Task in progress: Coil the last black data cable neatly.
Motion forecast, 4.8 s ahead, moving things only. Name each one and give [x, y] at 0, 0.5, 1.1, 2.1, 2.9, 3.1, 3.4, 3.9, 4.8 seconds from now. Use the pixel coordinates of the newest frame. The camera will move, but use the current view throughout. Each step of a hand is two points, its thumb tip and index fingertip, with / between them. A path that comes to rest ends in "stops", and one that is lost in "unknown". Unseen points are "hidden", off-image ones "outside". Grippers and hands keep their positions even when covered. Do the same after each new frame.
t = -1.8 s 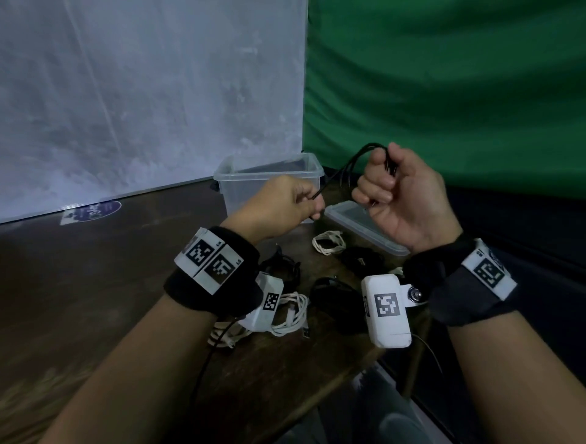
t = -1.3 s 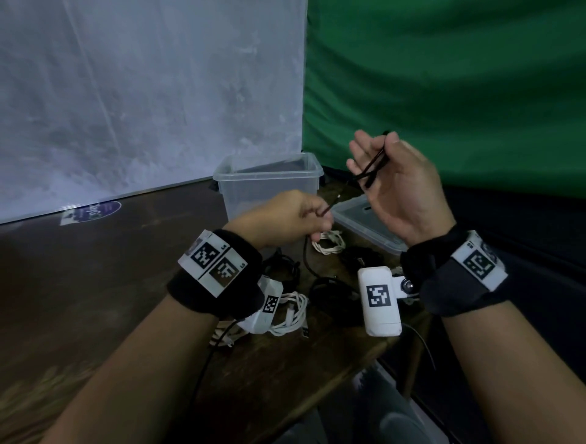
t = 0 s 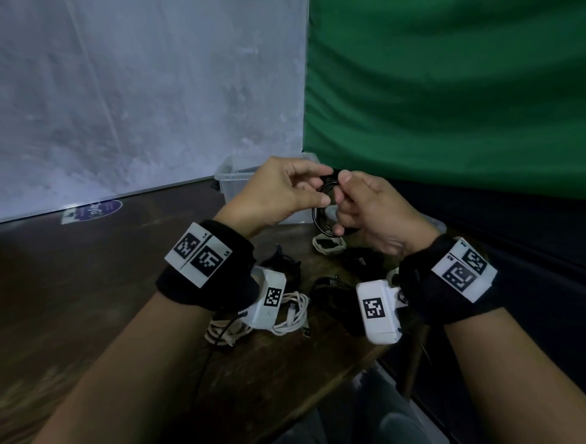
black USB data cable: [328, 203] [331, 193] [335, 187] [341, 192] [339, 206] [339, 207] [341, 206] [340, 196] [337, 195]
left hand: [328, 201]/[332, 172] [324, 193]/[331, 192] [326, 180]/[330, 188] [328, 208]/[322, 203] [328, 220]/[325, 216] [319, 216]/[316, 214] [309, 184]/[307, 188] [315, 182]/[316, 185] [317, 178]/[317, 178]
right hand: [338, 172]/[337, 198] [346, 169]/[343, 191] [347, 165]/[346, 189] [357, 168]/[357, 182] [352, 174]/[343, 193] [348, 176]/[339, 193] [348, 179]/[343, 198] [352, 166]/[346, 182] [350, 170]/[346, 189]

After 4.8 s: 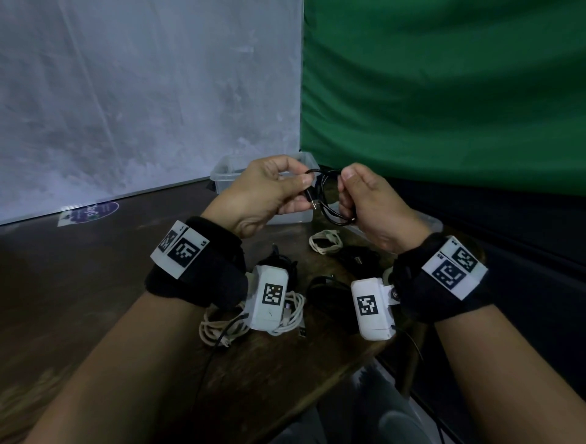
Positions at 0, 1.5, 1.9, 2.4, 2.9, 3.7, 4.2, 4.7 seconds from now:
black USB data cable: [331, 194] [335, 201] [331, 199] [332, 194] [333, 193] [336, 196] [321, 200] [317, 214]
left hand: [312, 178]/[310, 178] [318, 204]/[312, 196] [311, 198]/[306, 192] [312, 187]/[307, 184] [317, 186]/[312, 183] [322, 191]/[328, 189] [310, 167]/[317, 192] [317, 178]/[315, 196]
right hand: [345, 169]/[340, 189] [343, 169]/[339, 191] [343, 170]/[340, 189] [342, 167]/[339, 184] [344, 167]/[339, 185] [346, 170]/[345, 186] [329, 176]/[322, 191] [333, 207]/[326, 208]

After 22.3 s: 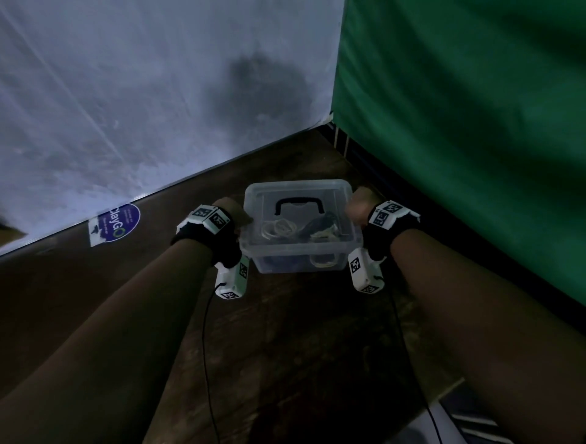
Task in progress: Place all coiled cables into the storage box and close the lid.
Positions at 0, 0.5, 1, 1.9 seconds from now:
clear lid with black handle: [299, 212] [326, 224] stops
clear plastic storage box: [300, 233] [325, 244] stops
right hand: [350, 209]/[352, 209] [364, 216]/[377, 231] [352, 227]/[373, 221] [361, 229]/[376, 226]

